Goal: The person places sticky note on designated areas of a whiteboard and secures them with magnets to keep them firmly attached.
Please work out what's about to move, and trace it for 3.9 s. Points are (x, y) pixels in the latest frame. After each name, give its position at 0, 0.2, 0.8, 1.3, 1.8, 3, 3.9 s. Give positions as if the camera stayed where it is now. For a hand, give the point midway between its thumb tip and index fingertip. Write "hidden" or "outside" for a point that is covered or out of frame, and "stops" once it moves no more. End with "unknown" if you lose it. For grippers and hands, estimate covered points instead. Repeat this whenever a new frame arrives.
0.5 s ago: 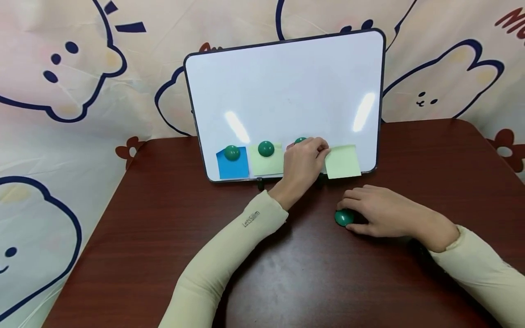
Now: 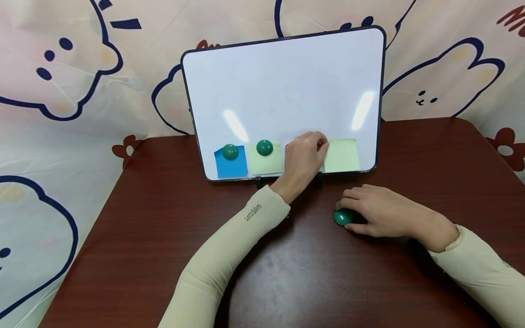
round green magnet: (344, 217) (344, 217) (341, 207) (341, 193) (347, 174) (343, 146) (340, 143)
right hand: (336, 218) (336, 218) (336, 209) (336, 195) (342, 176) (339, 149) (335, 145)

